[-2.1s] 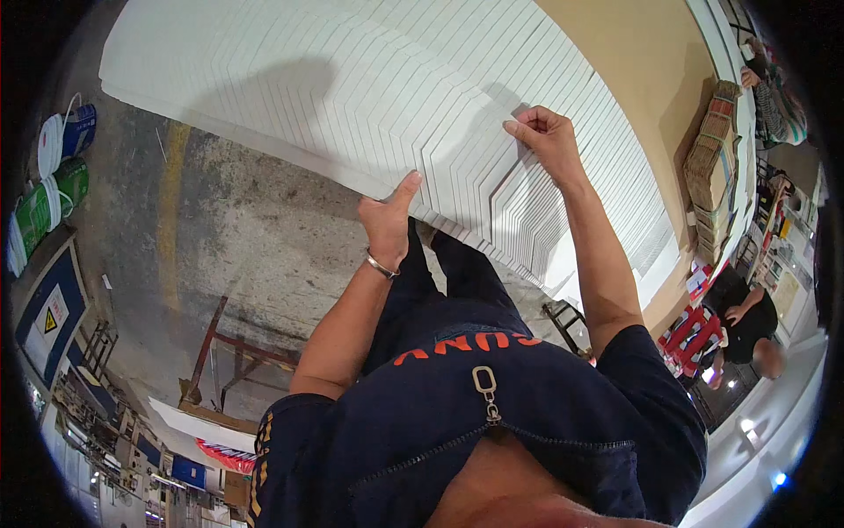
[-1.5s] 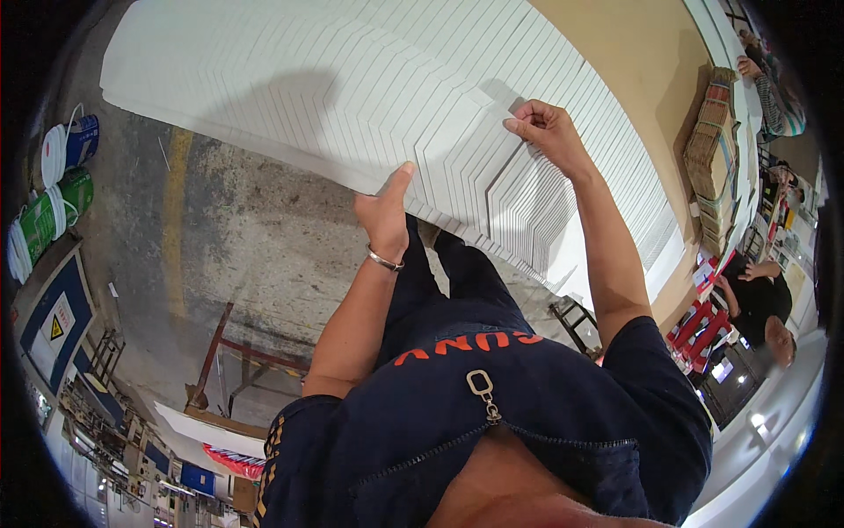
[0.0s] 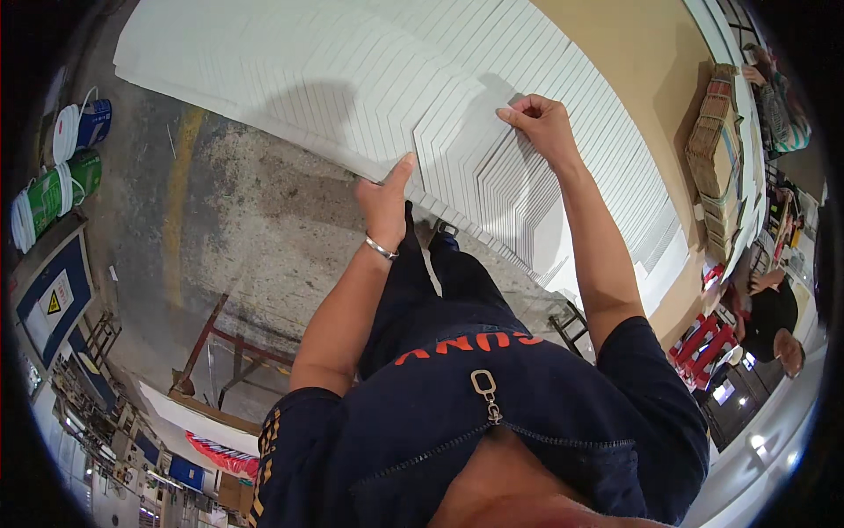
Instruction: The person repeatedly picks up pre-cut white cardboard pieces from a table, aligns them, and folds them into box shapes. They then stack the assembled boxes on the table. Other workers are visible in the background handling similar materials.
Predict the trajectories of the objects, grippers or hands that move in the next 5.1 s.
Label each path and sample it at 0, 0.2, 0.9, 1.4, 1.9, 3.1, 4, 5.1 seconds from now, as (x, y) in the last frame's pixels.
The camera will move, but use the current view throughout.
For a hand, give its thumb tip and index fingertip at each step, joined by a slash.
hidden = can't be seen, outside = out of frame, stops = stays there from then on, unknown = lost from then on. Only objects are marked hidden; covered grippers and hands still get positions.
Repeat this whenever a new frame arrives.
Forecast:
fanned stack of small white die-cut cardboard pieces: (448, 148) (448, 147) (458, 151) (458, 151) (470, 160) (478, 169) (482, 170) (488, 172)
right hand: (501, 114)/(512, 120) (499, 113)/(511, 117) (511, 115)/(518, 119) (514, 120)/(519, 123) (525, 126)/(530, 125) (532, 140)/(537, 138) (535, 141)/(542, 144) (530, 142)/(534, 148)

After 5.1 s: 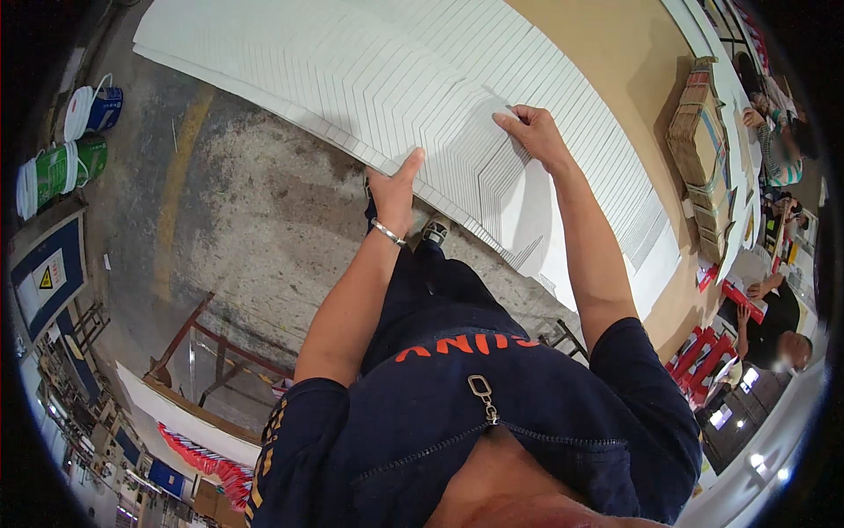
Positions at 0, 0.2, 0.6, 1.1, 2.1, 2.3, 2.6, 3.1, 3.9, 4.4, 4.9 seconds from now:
fanned stack of small white die-cut cardboard pieces: (455, 148) (456, 145) (462, 148) (461, 148) (461, 159) (461, 160) (465, 161) (466, 163) (502, 174) (491, 168) (500, 189)
left hand: (422, 154)/(393, 138) (421, 154)/(396, 139) (423, 152)/(395, 140) (422, 151)/(386, 139) (433, 159)/(392, 142) (432, 160)/(394, 144) (434, 161)/(400, 146) (434, 165)/(403, 151) (432, 171)/(389, 126) (463, 211)/(461, 188) (485, 217)/(479, 189)
right hand: (496, 118)/(502, 127) (495, 118)/(500, 125) (502, 119)/(511, 127) (511, 125)/(518, 126) (513, 130)/(519, 127) (512, 131)/(517, 127) (518, 136)/(520, 129) (520, 133)/(522, 128) (551, 121)/(540, 133) (556, 121)/(548, 118) (616, 281)/(637, 264)

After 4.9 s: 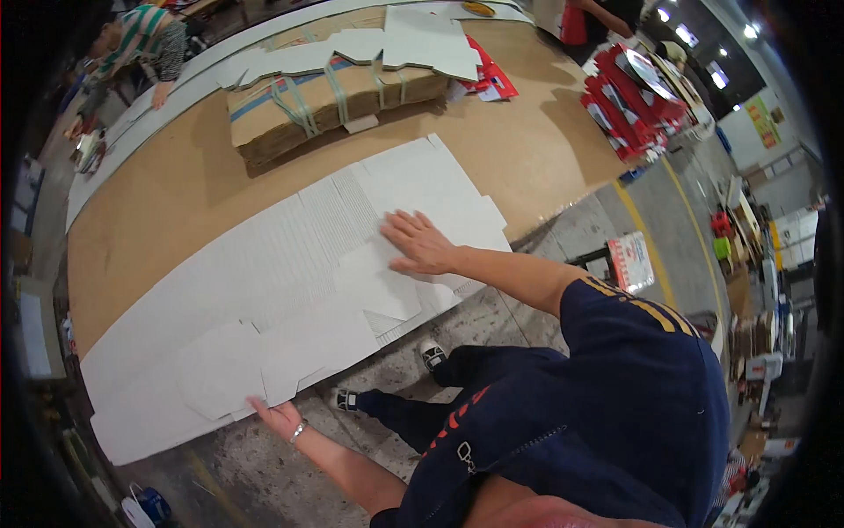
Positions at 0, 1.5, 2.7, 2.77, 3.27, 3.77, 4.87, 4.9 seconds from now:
fanned stack of small white die-cut cardboard pieces: (244, 370) (221, 353) (239, 359) (236, 360) (238, 359) (261, 347) (251, 350) (250, 351)
left hand: (245, 398)/(247, 380) (247, 385)/(238, 396) (243, 383)/(254, 379) (247, 383)/(255, 382) (248, 382)/(247, 386) (253, 385)/(259, 392) (245, 383)/(243, 383) (248, 383)/(244, 385)
right hand: (394, 265)/(385, 228) (429, 254)/(421, 219) (447, 244)/(438, 212) unknown

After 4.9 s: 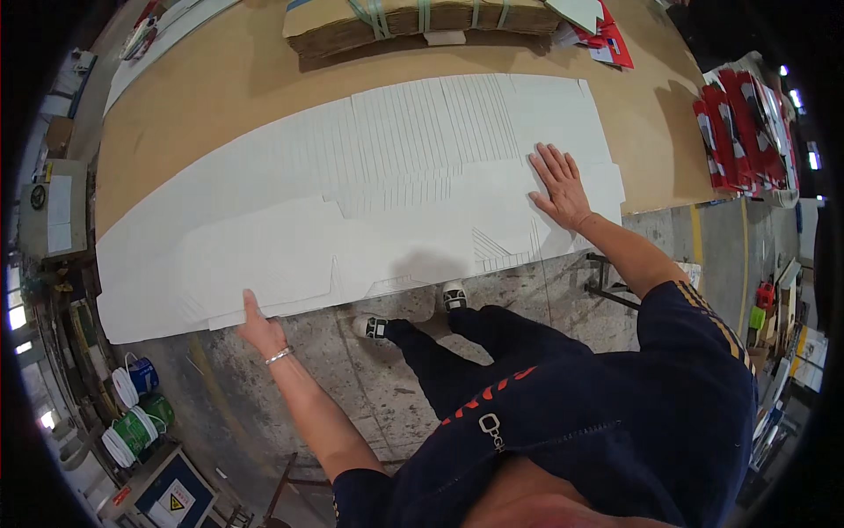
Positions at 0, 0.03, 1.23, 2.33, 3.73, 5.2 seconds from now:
fanned stack of small white die-cut cardboard pieces: (257, 257) (256, 258) (213, 283) (221, 282) (224, 278) (231, 273)
left hand: (242, 292)/(242, 290) (245, 292)/(242, 292) (212, 320)/(218, 306) (216, 305)/(220, 304) (214, 303)/(220, 304) (225, 301)/(225, 303)
right hand: (533, 194)/(533, 156) (533, 194)/(533, 156) (386, 163)/(367, 127) (211, 243)/(219, 241) (223, 233)/(231, 229) (235, 230)/(240, 222)

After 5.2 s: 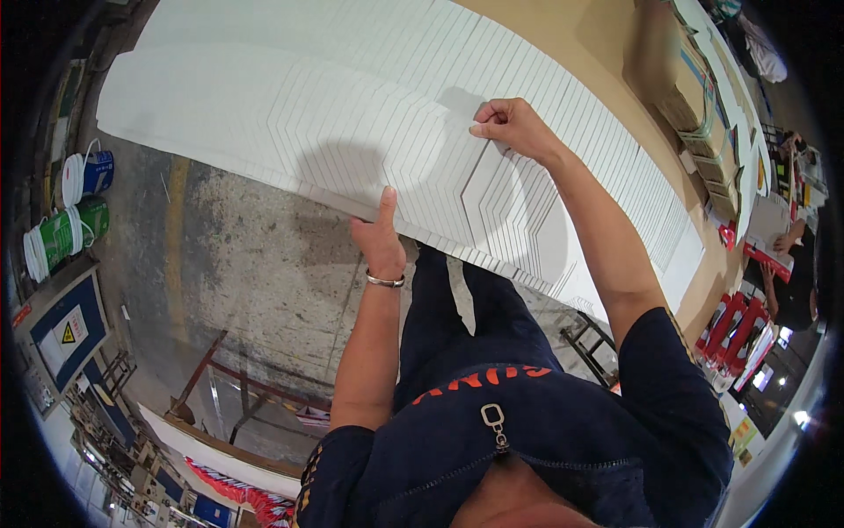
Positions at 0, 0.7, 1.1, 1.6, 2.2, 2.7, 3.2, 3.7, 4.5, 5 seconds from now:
fanned stack of small white die-cut cardboard pieces: (422, 165) (427, 170) (431, 172) (435, 177) (435, 180) (437, 179) (440, 179) (441, 182) (449, 187) (454, 185)
left hand: (390, 192)/(363, 183) (393, 190)/(362, 179) (399, 191)/(360, 181) (412, 198)/(379, 181) (418, 203)/(389, 188) (422, 203)/(386, 190) (429, 210)/(404, 195) (432, 208)/(403, 193) (443, 213)/(425, 200) (443, 211)/(423, 197)
right hand: (474, 131)/(481, 128) (485, 138)/(490, 133) (489, 145)/(494, 138) (497, 151)/(506, 145) (503, 155)/(515, 150) (504, 158)/(513, 153) (506, 155)/(515, 153) (512, 158)/(521, 156) (523, 167)/(525, 155) (528, 171)/(531, 166)

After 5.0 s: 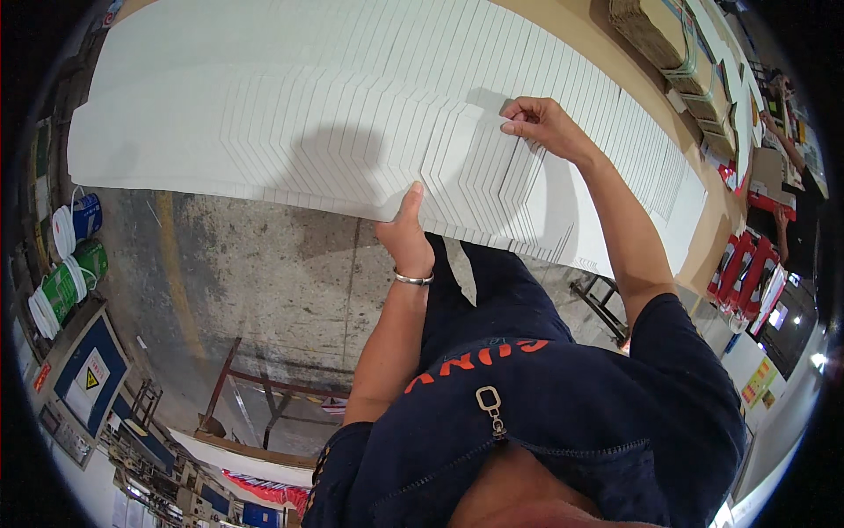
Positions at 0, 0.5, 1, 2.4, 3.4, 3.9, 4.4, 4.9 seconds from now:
fanned stack of small white die-cut cardboard pieces: (425, 158) (429, 158) (431, 163) (442, 164) (468, 165) (488, 174) (481, 169) (485, 176)
left hand: (417, 187)/(396, 176) (430, 195)/(399, 181) (438, 199)/(408, 185) (454, 202)/(432, 189) (443, 201)/(435, 193) (440, 196)/(427, 192) (448, 192)/(408, 197) (462, 195)/(416, 195)
right hand: (502, 130)/(505, 125) (510, 133)/(516, 129) (516, 136)/(520, 127) (522, 140)/(533, 140) (510, 138)/(519, 132) (514, 133)/(516, 126) (529, 136)/(527, 126) (535, 140)/(530, 126)

